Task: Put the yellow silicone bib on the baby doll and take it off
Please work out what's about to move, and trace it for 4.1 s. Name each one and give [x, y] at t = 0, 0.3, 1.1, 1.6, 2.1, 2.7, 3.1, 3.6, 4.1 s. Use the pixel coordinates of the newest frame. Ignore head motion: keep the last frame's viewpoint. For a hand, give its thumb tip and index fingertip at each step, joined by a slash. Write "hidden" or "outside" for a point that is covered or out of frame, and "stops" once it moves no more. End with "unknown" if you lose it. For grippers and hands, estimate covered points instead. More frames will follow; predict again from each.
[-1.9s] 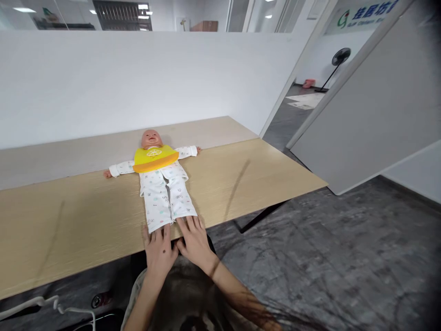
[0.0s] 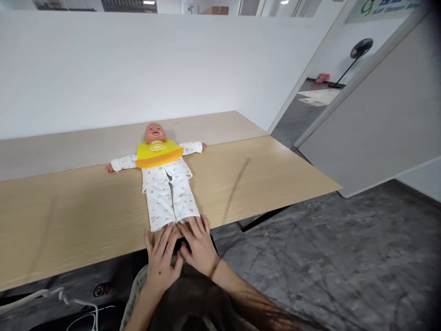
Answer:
left hand: [175, 247]/[179, 231] [170, 255]/[179, 249] [171, 237]/[177, 228] [142, 177]/[145, 175] [132, 168]/[134, 166] [133, 166]/[135, 163] [134, 166]/[134, 163] [131, 150]/[131, 147] [147, 142]/[149, 141]
right hand: [184, 243]/[176, 224] [193, 251]/[181, 233] [195, 240]/[185, 230] [198, 153]/[197, 154] [196, 148]/[200, 146] [196, 149]/[194, 146] [197, 147]/[197, 145] [196, 138]/[195, 138] [168, 140]/[165, 139]

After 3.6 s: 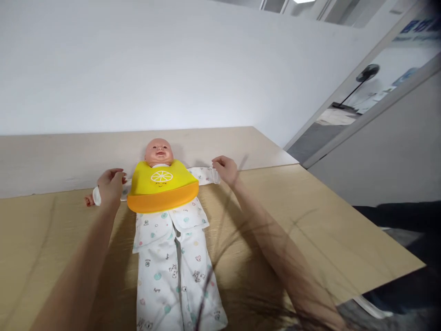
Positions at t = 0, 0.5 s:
left hand: [122, 175]/[123, 171] [146, 163]/[149, 160]
right hand: [213, 164]/[211, 163] [174, 161]/[170, 158]

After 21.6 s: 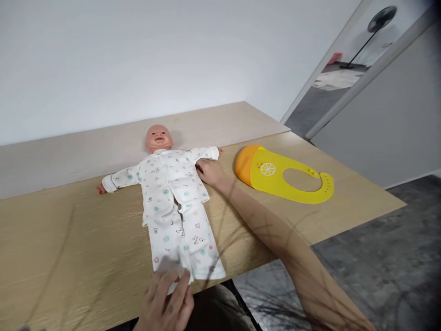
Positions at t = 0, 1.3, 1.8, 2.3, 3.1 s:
left hand: [182, 282]/[190, 276] [165, 303]/[171, 301] unknown
right hand: [197, 169]/[197, 168] [198, 169]/[196, 169] [205, 192]/[201, 187] [203, 201]/[203, 203] [218, 164]/[214, 165]

